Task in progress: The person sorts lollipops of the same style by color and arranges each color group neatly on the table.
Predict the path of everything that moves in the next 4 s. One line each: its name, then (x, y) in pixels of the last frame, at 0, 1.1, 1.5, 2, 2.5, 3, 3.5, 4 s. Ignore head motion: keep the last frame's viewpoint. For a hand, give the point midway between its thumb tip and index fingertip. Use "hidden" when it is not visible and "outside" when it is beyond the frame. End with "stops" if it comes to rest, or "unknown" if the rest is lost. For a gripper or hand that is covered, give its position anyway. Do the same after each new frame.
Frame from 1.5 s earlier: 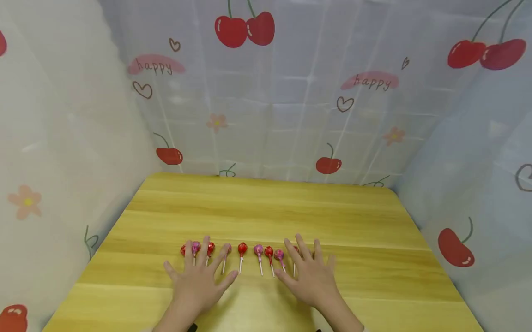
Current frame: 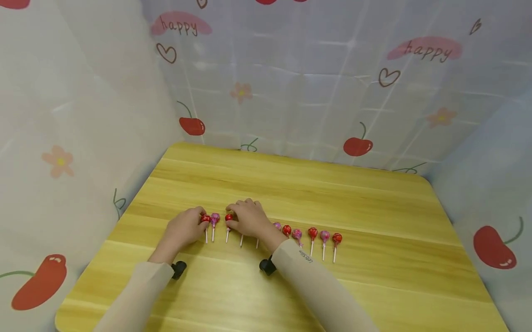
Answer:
red lollipop: (206, 222) (203, 183) (208, 183) stops
red lollipop: (229, 220) (229, 220) (228, 220) (229, 218) (230, 218) (232, 207) (235, 185) (235, 189)
left hand: (209, 221) (207, 183) (212, 183) (212, 189) stops
right hand: (227, 218) (228, 222) (228, 222) (228, 221) (228, 221) (231, 208) (235, 186) (235, 188)

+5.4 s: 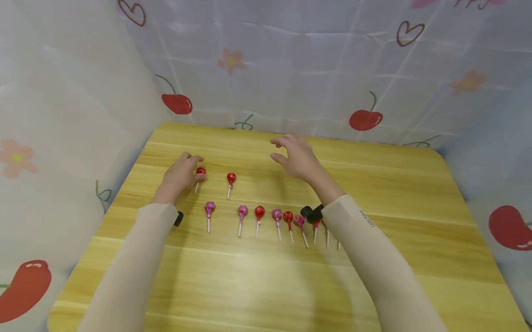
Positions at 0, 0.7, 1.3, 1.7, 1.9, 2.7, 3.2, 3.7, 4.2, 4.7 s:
red lollipop: (259, 215) (259, 215) (262, 212) (263, 212) (265, 211) (263, 176) stops
red lollipop: (288, 219) (288, 219) (289, 215) (289, 216) (289, 216) (288, 216) (289, 216) (288, 215) (288, 216) (295, 186)
left hand: (208, 168) (268, 190) (270, 215) (267, 214) (268, 213) (266, 178) (264, 181) stops
right hand: (271, 149) (293, 183) (285, 213) (284, 215) (284, 216) (283, 217) (284, 217) (283, 217) (284, 216) (291, 187)

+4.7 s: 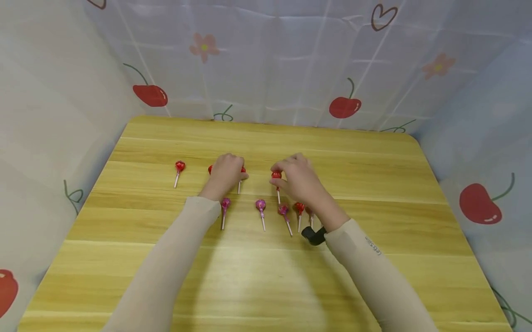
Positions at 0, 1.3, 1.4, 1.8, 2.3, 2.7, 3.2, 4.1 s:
left hand: (246, 176) (246, 175) (246, 176) (247, 174) (254, 167) (287, 172) (308, 202) (308, 208)
right hand: (273, 178) (266, 173) (265, 173) (265, 173) (288, 163) (317, 170) (329, 195) (323, 207)

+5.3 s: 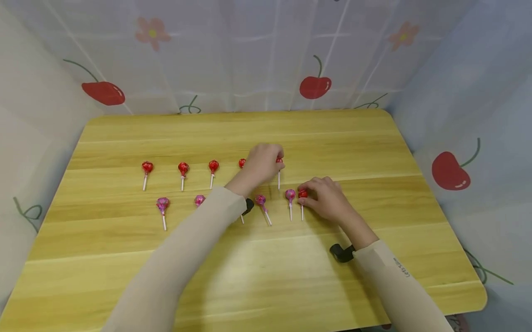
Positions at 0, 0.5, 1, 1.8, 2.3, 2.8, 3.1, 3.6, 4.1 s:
red lollipop: (303, 196) (302, 197) (302, 197) (310, 185) (314, 164) (311, 164) stops
right hand: (300, 196) (300, 196) (300, 195) (308, 183) (313, 165) (309, 166) (309, 166) (309, 165) (309, 160)

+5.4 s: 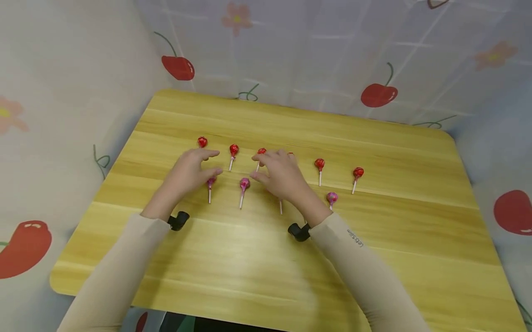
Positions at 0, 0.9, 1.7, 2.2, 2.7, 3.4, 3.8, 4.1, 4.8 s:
pink lollipop: (211, 184) (212, 180) (213, 180) (206, 179) (185, 187) stops
pink lollipop: (244, 186) (245, 185) (245, 185) (245, 185) (245, 185) (245, 185) (245, 185) (245, 185) (223, 193)
left hand: (223, 162) (221, 181) (222, 182) (215, 179) (194, 188) stops
right hand: (254, 168) (242, 185) (243, 186) (243, 187) (243, 187) (243, 187) (243, 187) (244, 188) (222, 198)

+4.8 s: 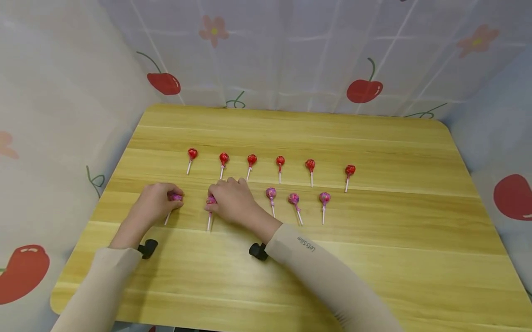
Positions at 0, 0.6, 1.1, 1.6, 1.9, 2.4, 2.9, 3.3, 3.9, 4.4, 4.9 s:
pink lollipop: (271, 196) (271, 196) (271, 196) (271, 196) (271, 196) (271, 196) (271, 196) (275, 195) (275, 194) (271, 193) (250, 204)
left hand: (186, 200) (185, 200) (185, 200) (185, 198) (186, 199) (210, 184) (264, 183) (278, 189) (278, 196) (275, 194) (256, 203)
right hand: (211, 206) (209, 211) (210, 209) (209, 210) (210, 208) (234, 184) (286, 180) (291, 194) (291, 200) stops

